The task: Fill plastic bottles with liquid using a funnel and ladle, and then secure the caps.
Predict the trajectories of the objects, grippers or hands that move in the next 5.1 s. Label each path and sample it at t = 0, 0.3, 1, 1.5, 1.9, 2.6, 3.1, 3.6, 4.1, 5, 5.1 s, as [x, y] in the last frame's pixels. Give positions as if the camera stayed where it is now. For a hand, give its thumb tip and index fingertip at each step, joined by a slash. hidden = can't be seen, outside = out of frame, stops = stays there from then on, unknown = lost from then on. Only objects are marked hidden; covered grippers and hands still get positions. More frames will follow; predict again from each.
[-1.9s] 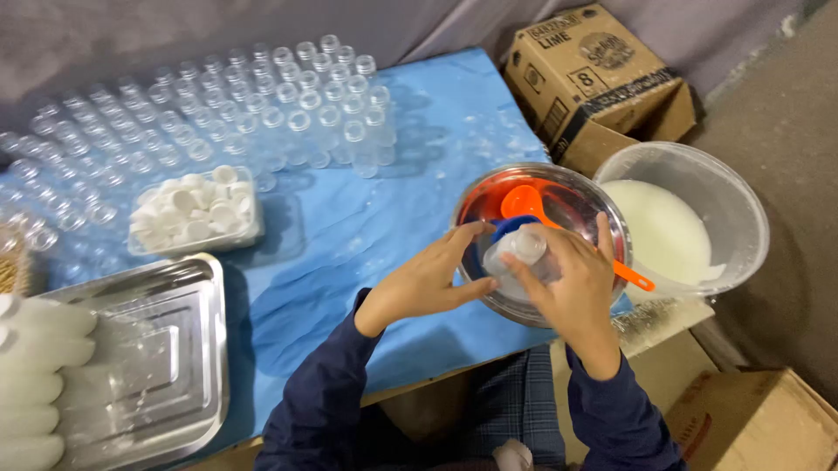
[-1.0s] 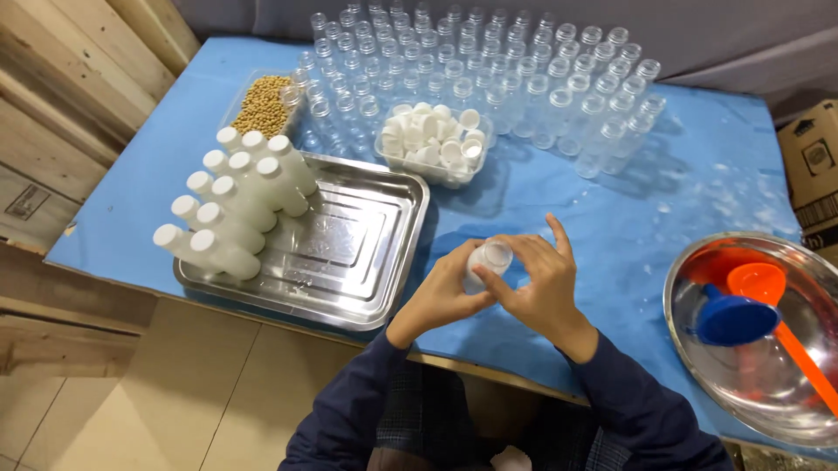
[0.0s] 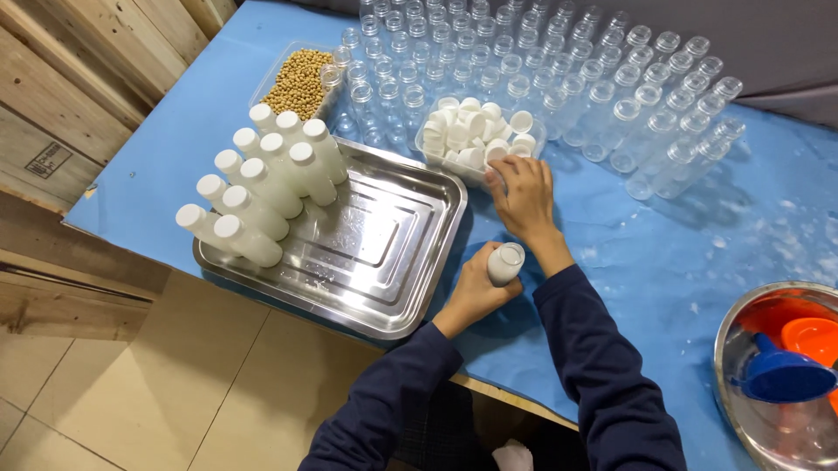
plastic bottle of white liquid: [501, 267] [501, 269] [501, 269] [500, 270] [499, 271] [498, 277] [490, 290] [495, 298] [502, 299] stops
white bottle cap: hidden hidden [505, 180] [526, 191] [512, 255] [507, 261] [503, 282] [504, 295] [519, 295] stops
left hand: [517, 279]/[509, 253] [517, 279]/[508, 256] [516, 282]/[509, 255] [516, 282]/[508, 254] [517, 285]/[506, 260] [525, 289]/[512, 259] [518, 294]/[502, 270] [526, 310]/[519, 285] [515, 295]/[506, 276] [514, 291]/[499, 271] [516, 292]/[498, 273]
right hand: [487, 175]/[491, 162] [488, 181]/[494, 169] [507, 180]/[504, 174] [518, 206]/[514, 176] [506, 275]/[500, 245] [484, 255]/[526, 256] [495, 299]/[506, 278] [485, 298]/[521, 285] [501, 287]/[535, 300] [487, 305]/[525, 292] [482, 305]/[511, 279]

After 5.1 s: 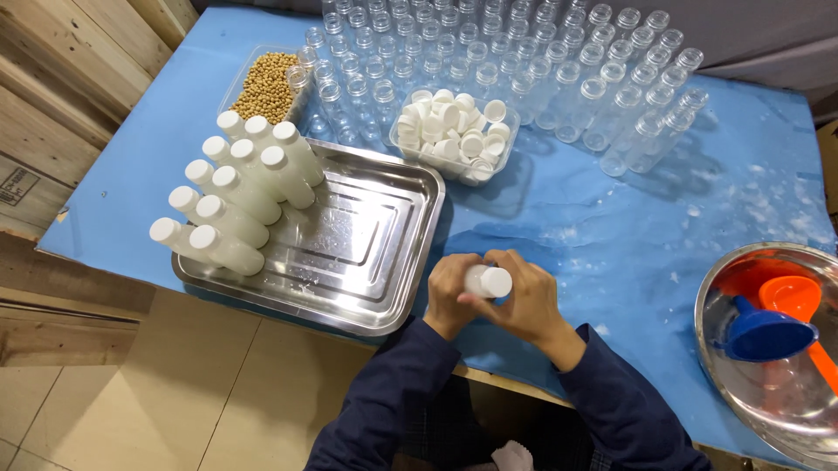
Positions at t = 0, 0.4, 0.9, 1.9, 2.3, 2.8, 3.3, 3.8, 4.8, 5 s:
plastic bottle of white liquid: [481, 281] [534, 240] [515, 262] [523, 253] [576, 227] [530, 251] [577, 240] [506, 277] [304, 269] [291, 256]
white bottle cap: [496, 281] [515, 268] [537, 253] [559, 236] [561, 235] [563, 234] [542, 251] [520, 270] [286, 256] [272, 243]
left hand: [497, 278]/[478, 261] [498, 283]/[470, 245] [481, 268]/[476, 252] [477, 262]/[472, 249] [477, 262]/[472, 249] [475, 262]/[471, 250] [477, 263]/[472, 252] [507, 301]/[498, 255] [339, 278]/[308, 243] [322, 267]/[297, 237]
right hand: [463, 294]/[489, 266] [571, 214]/[547, 231] [534, 235]/[531, 233] [531, 234]/[532, 233] [609, 212]/[584, 226] [534, 234]/[536, 233] [611, 207]/[592, 213] [493, 266]/[509, 255] [285, 269]/[299, 244] [268, 261]/[286, 234]

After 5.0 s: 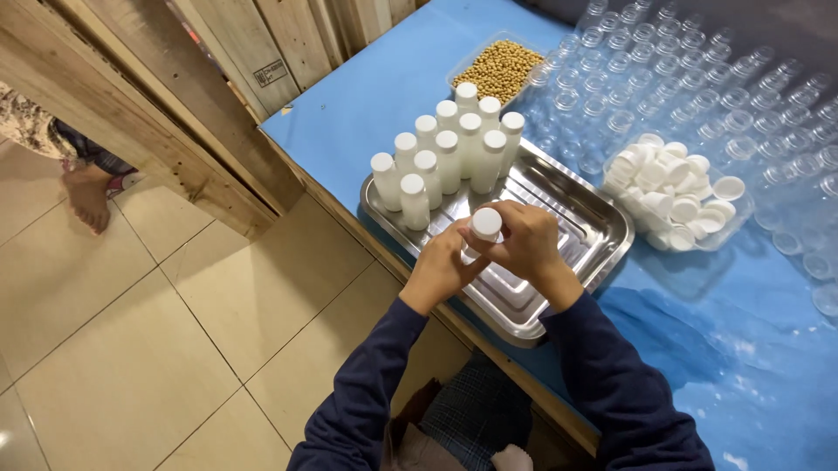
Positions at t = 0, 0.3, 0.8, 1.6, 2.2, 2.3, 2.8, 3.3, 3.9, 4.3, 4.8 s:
plastic bottle of white liquid: [481, 237] [473, 219] [469, 199] [461, 184] stops
white bottle cap: [487, 221] [477, 203] [473, 183] [466, 162] stops
left hand: [490, 258]/[480, 220] [480, 241]/[465, 216] [457, 225]/[448, 214] [466, 231]/[455, 220] [472, 257]/[468, 244] [478, 265]/[474, 248] [630, 325]/[629, 280] [791, 328]/[783, 284] [835, 301]/[825, 272] outside [832, 308]/[835, 296]
right hand: [459, 232]/[481, 215] [452, 214]/[476, 201] [460, 226]/[482, 195] [467, 215]/[479, 208] [472, 240]/[475, 228] [480, 248]/[480, 233] [633, 307]/[643, 286] [798, 330]/outside outside outside outside

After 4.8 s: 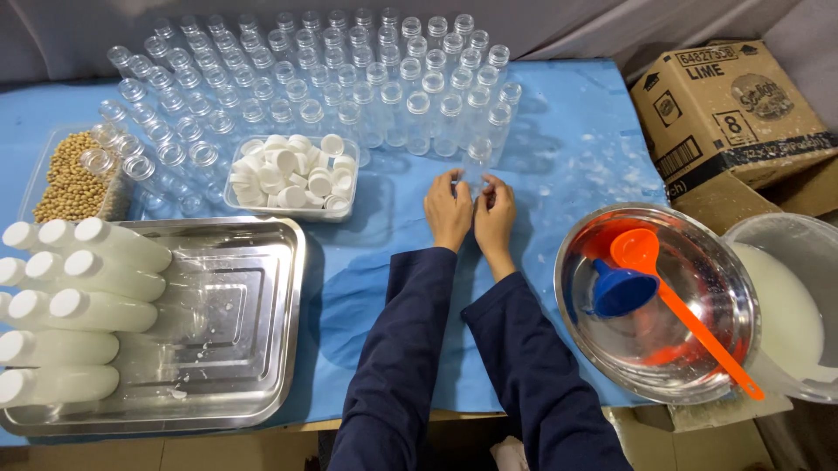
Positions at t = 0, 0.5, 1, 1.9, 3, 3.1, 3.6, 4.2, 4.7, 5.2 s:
clear plastic bottle: [475, 169] [517, 243] [699, 348] [706, 336] [646, 335] stops
blue funnel: [622, 290] [622, 290] [622, 290] [634, 272] [683, 304] stops
orange ladle: [677, 305] [677, 305] [677, 305] [677, 305] [677, 305] [677, 305] [713, 347] outside [763, 298] [749, 346]
left hand: [461, 184]/[459, 172] [491, 248]/[507, 234] [651, 306]/[644, 301] [600, 263]/[577, 268] [653, 287]/[610, 299] [645, 286]/[605, 289] [633, 289]/[613, 291] stops
right hand: [484, 194]/[485, 175] [517, 268]/[528, 250] [652, 352]/[706, 325] [681, 341]/[719, 327] [722, 396]/[781, 378] [719, 396]/[781, 386] [748, 375]/[740, 351] outside [777, 296]/[769, 294] [756, 319]/[764, 330]

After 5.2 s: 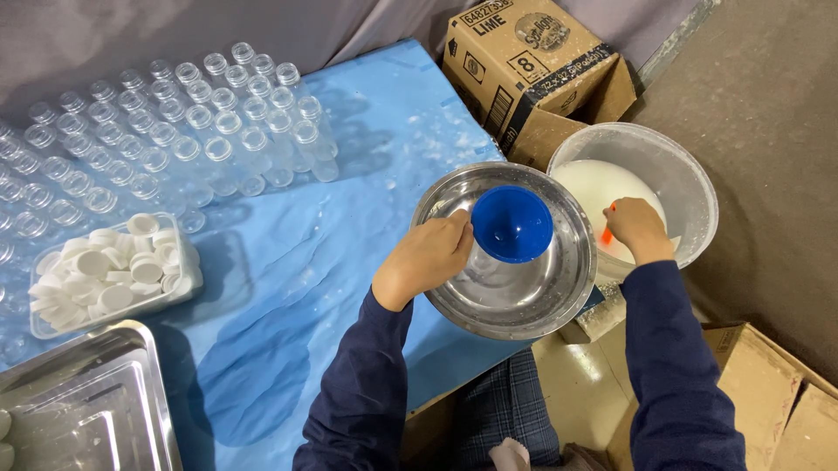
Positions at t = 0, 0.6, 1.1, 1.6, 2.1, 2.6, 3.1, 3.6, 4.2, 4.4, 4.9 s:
orange ladle: [608, 234] [593, 204] [599, 185] [602, 231] [588, 197] [621, 211] [633, 192] [633, 203] [662, 203] [684, 201] [667, 226]
right hand: [605, 211]/[615, 217] [584, 204]/[577, 209] [595, 185]/[602, 188] [602, 216]/[604, 230] [587, 188]/[583, 191] [607, 205]/[615, 210] [616, 190]/[615, 181] [640, 204]/[640, 196] [714, 209]/[692, 207] [744, 214]/[717, 212] [725, 239]/[706, 233]

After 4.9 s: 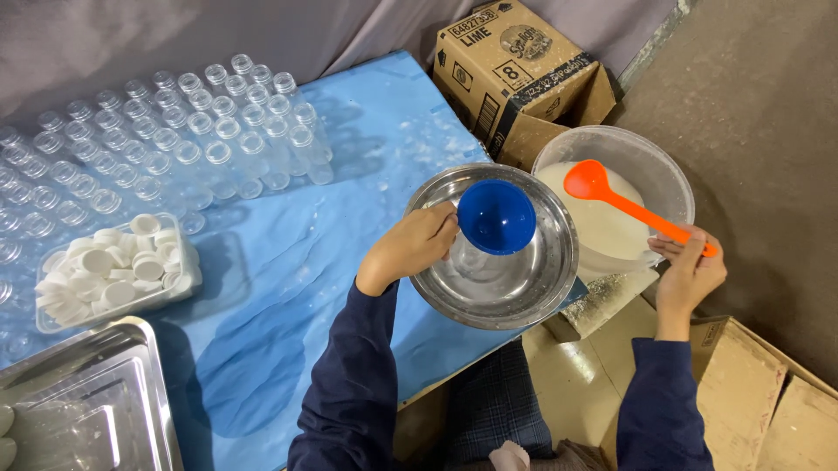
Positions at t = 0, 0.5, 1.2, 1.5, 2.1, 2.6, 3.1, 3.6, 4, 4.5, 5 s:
orange ladle: [632, 209] [648, 194] [578, 242] [569, 249] [584, 234] [662, 182] [591, 220] [619, 207] [643, 196] [628, 206] [616, 221]
right hand: [701, 231]/[684, 226] [765, 244]/[728, 242] [688, 305]/[666, 285] [668, 323]/[647, 303] [696, 305]/[668, 285] [758, 273]/[731, 254] [614, 223]/[611, 221] [672, 221]/[659, 215] [714, 225]/[692, 220] [694, 229]/[678, 224] [678, 242]/[662, 238]

